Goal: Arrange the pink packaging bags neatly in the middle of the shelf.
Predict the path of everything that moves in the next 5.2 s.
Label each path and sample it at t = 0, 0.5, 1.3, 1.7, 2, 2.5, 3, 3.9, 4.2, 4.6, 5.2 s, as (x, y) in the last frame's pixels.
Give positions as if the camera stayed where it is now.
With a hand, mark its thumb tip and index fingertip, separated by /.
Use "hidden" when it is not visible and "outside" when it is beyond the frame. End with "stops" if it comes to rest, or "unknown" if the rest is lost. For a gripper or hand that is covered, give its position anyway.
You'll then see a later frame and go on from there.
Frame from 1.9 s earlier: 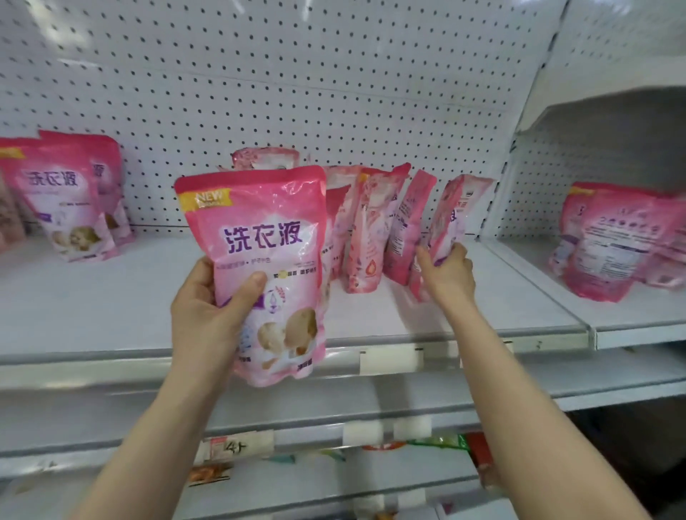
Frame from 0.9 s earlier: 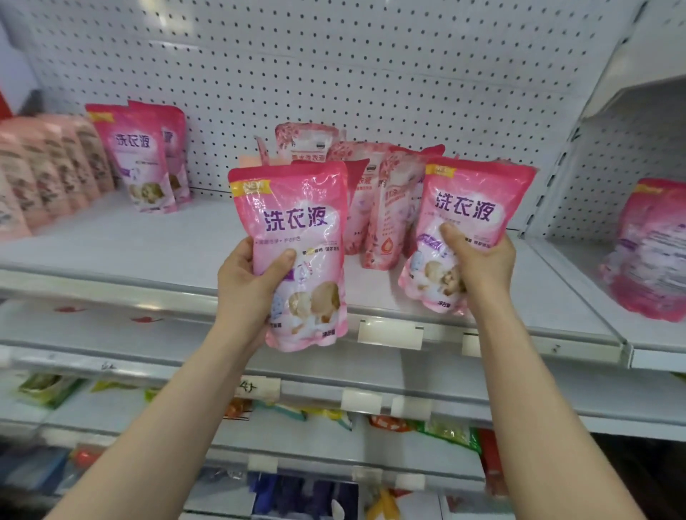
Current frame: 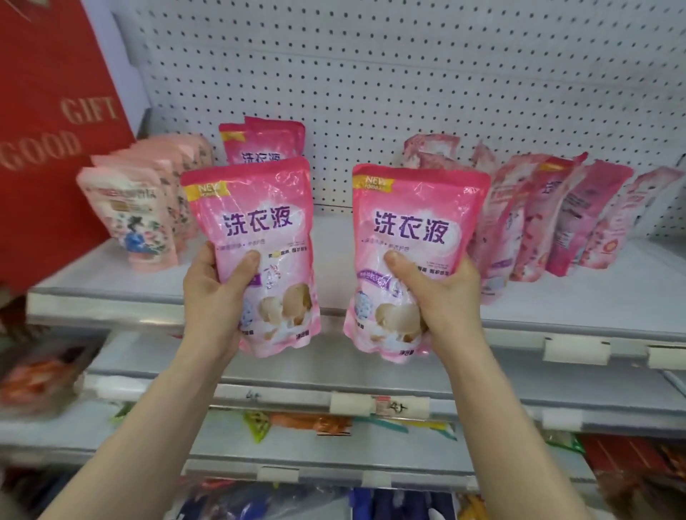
bright pink detergent pouch: (260, 255) (159, 232) (200, 219) (240, 204) (246, 202) stops
bright pink detergent pouch: (407, 261) (273, 196) (280, 191) stops
bright pink detergent pouch: (504, 241) (504, 241) (504, 241) (504, 241) (504, 241) (504, 241) (504, 241) (503, 241) (516, 243) (528, 243) (540, 249)
bright pink detergent pouch: (584, 218) (584, 218) (584, 218) (584, 218) (584, 218) (584, 218) (584, 218) (622, 236) (629, 246) (578, 242) (618, 247)
left hand: (257, 256)/(245, 234) (145, 228)/(130, 207) (185, 212)/(172, 192) (235, 209)/(213, 179) (250, 242)/(220, 195) (251, 256)/(228, 218) (439, 277)/(446, 245) (506, 265)/(480, 237) (522, 268)/(496, 243) (542, 260)/(508, 243) (532, 258)/(510, 231)
right hand: (389, 261)/(408, 239) (258, 194)/(277, 182) (274, 130)/(286, 124) (241, 139)/(242, 148) (251, 146)/(249, 149) (326, 187)/(324, 169) (594, 273)/(598, 255) (616, 247)/(608, 231) (606, 249)/(620, 242) (575, 244)/(577, 225) (592, 253)/(600, 235)

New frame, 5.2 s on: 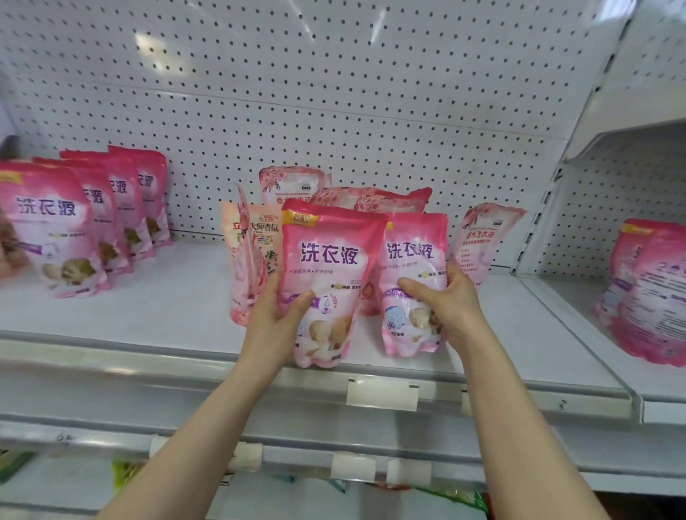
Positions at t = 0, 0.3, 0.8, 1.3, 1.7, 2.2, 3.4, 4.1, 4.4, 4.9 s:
bright pink detergent pouch: (327, 282) (307, 290) (138, 307) outside outside (26, 239) (128, 188) (128, 188) (160, 200) (184, 213)
bright pink detergent pouch: (412, 282) (404, 298) (246, 351) (156, 234) (213, 211) (172, 197) (202, 165) (206, 173) stops
left hand: (310, 291)/(299, 263) (282, 305)/(282, 276) (100, 325)/(103, 303) outside outside outside (66, 175)/(69, 176) (63, 177)/(64, 177) (62, 177)/(63, 176) (39, 183)/(50, 164)
right hand: (398, 288)/(414, 269) (389, 305)/(407, 286) (207, 364)/(250, 333) (114, 236)/(148, 219) (191, 206)/(207, 199) (152, 158)/(184, 144) (173, 142)/(180, 158) (170, 142)/(181, 153) (173, 165)/(174, 166) (170, 197)/(172, 168)

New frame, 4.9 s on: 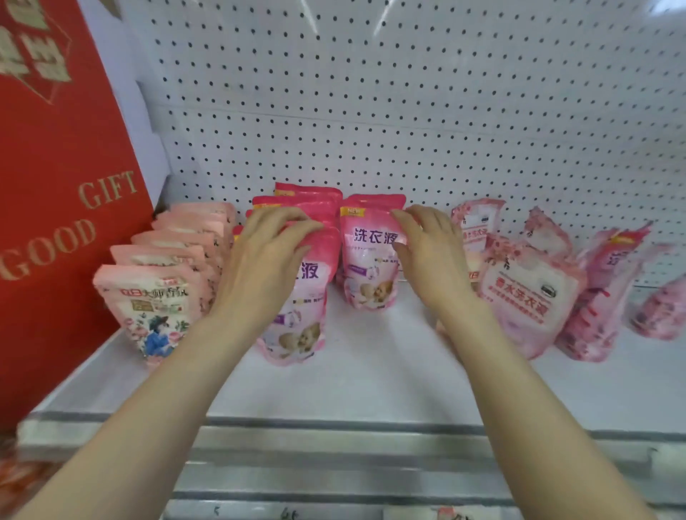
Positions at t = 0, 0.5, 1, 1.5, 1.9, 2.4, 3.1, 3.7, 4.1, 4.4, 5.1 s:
bright pink detergent pouch: (613, 257) (613, 257) (613, 257) (632, 271) outside outside outside outside outside outside outside
light pink floral detergent pouch: (600, 309) (600, 309) (600, 309) (609, 293) (609, 299) (626, 298) (631, 302) stops
left hand: (301, 247)/(310, 225) (410, 395)/(421, 374) (615, 391)/(610, 368) (628, 332)/(606, 297) (612, 326)/(610, 294) (677, 357)/(656, 318) outside outside outside outside outside
right hand: (401, 247)/(400, 214) (541, 425)/(536, 401) outside (651, 234)/(641, 228) outside outside outside outside outside outside outside

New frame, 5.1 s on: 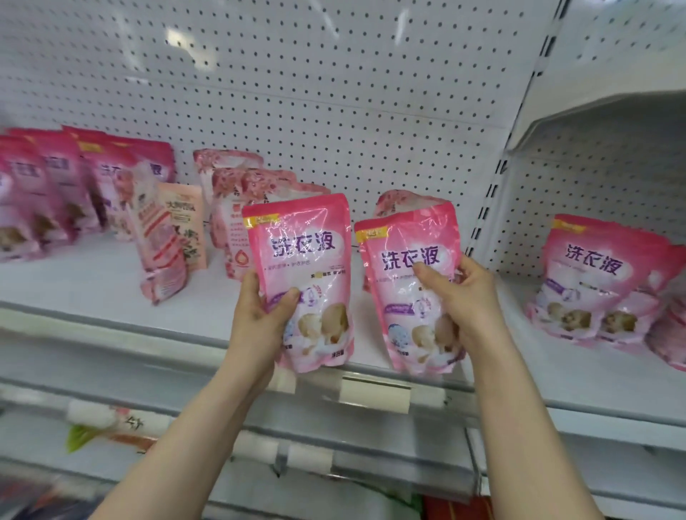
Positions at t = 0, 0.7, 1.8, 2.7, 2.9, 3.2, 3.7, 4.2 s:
bright pink detergent pouch: (305, 282) outside outside (44, 209) (55, 213) stops
bright pink detergent pouch: (416, 289) (90, 254) (89, 196) (95, 157) stops
left hand: (295, 295)/(283, 263) outside outside outside outside outside outside (40, 226)/(49, 206)
right hand: (412, 270)/(425, 257) (84, 227)/(99, 218) (98, 164)/(100, 166) (18, 148)/(19, 154) (29, 155)/(31, 158) (19, 148)/(33, 157) (29, 159)/(45, 150) (134, 210)/(152, 198)

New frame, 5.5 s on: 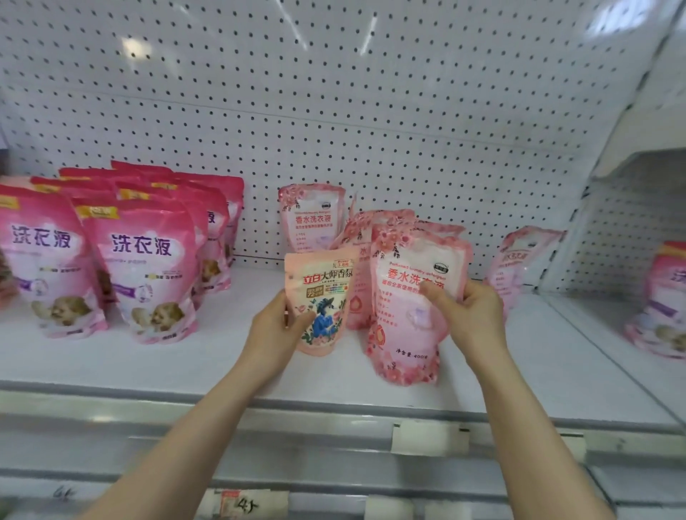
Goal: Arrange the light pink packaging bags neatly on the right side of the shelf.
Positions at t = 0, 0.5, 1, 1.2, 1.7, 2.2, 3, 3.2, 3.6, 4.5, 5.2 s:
light pink floral detergent pouch: (414, 303) (448, 293) (315, 290) (273, 279) (274, 295) (280, 310) (123, 275) (118, 279) (186, 276) (222, 281) (241, 281)
light pink floral detergent pouch: (442, 231) (442, 231) (442, 231) (442, 231) (417, 288) (416, 292) (267, 286) (249, 255) (285, 237) (293, 223) (304, 218)
light pink floral detergent pouch: (313, 223) (313, 223) (313, 223) (313, 223) (313, 223) (313, 223) hidden hidden hidden (293, 202) (296, 189)
small peach pouch with a lady illustration: (320, 300) (351, 300) stops
left hand: (309, 313)/(308, 296) (328, 307)/(313, 273) (313, 315)/(304, 292) (275, 308)/(265, 288) (274, 322)/(267, 298) (279, 323)/(269, 301) (102, 277)/(96, 252) (95, 281)/(92, 257) (173, 273)/(168, 251) (209, 284)/(206, 262) (226, 280)/(224, 256)
right hand: (422, 284)/(426, 284) (462, 268)/(463, 270) (428, 223)/(410, 229) (434, 268)/(455, 246) (417, 283)/(428, 275) (432, 240)/(438, 231) (270, 195)/(280, 204) (252, 199)/(256, 203) (278, 187)/(282, 195) (302, 185)/(294, 187) (304, 204)/(303, 201)

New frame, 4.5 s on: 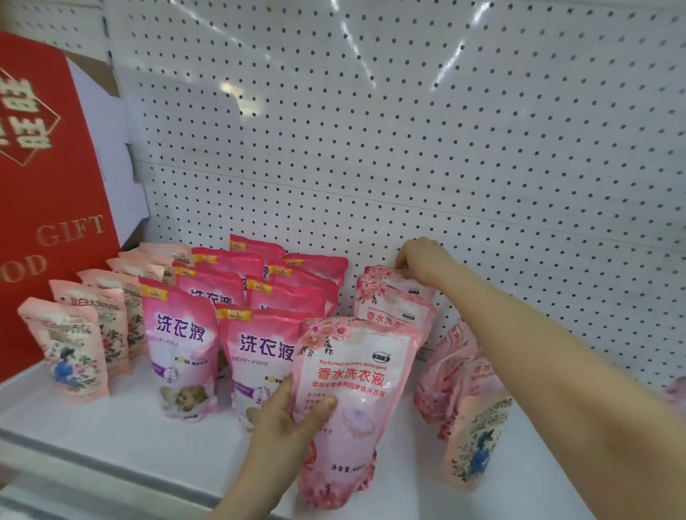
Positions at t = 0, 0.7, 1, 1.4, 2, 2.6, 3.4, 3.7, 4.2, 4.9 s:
light pink floral detergent pouch: (348, 407) (368, 409) (379, 409) (387, 365) (390, 357) stops
light pink floral detergent pouch: (397, 311) (406, 305) (406, 293) stops
light pink floral detergent pouch: (394, 284) (399, 270) stops
light pink floral detergent pouch: (502, 372) (502, 372) (502, 372) (502, 372) (502, 372) (557, 378) (604, 374) (622, 428) (667, 442) (576, 486)
light pink floral detergent pouch: (442, 370) (442, 370) (442, 370) (442, 370) (442, 370) (442, 370) (442, 370) (442, 370) (464, 384) (479, 458)
small peach pouch with a lady illustration: (477, 434) (477, 434) (477, 434) (477, 434) (477, 434) (575, 462) outside stops
left hand: (333, 406)/(332, 380) (351, 405)/(351, 378) (363, 404)/(359, 375) (377, 433)/(355, 374) (397, 426)/(399, 397) (541, 466)/(539, 449) (552, 423)/(537, 386) (523, 426)/(507, 394) (469, 358)/(461, 374) (492, 457)/(480, 408)
right hand: (409, 273)/(399, 272) (417, 300)/(417, 297) (387, 366)/(423, 366) (400, 324)/(430, 334) (579, 344)/(550, 325) (566, 340)/(586, 345) (642, 300)/(650, 298) (617, 379)/(613, 365) (664, 392)/(661, 374) (572, 448)/(575, 424)

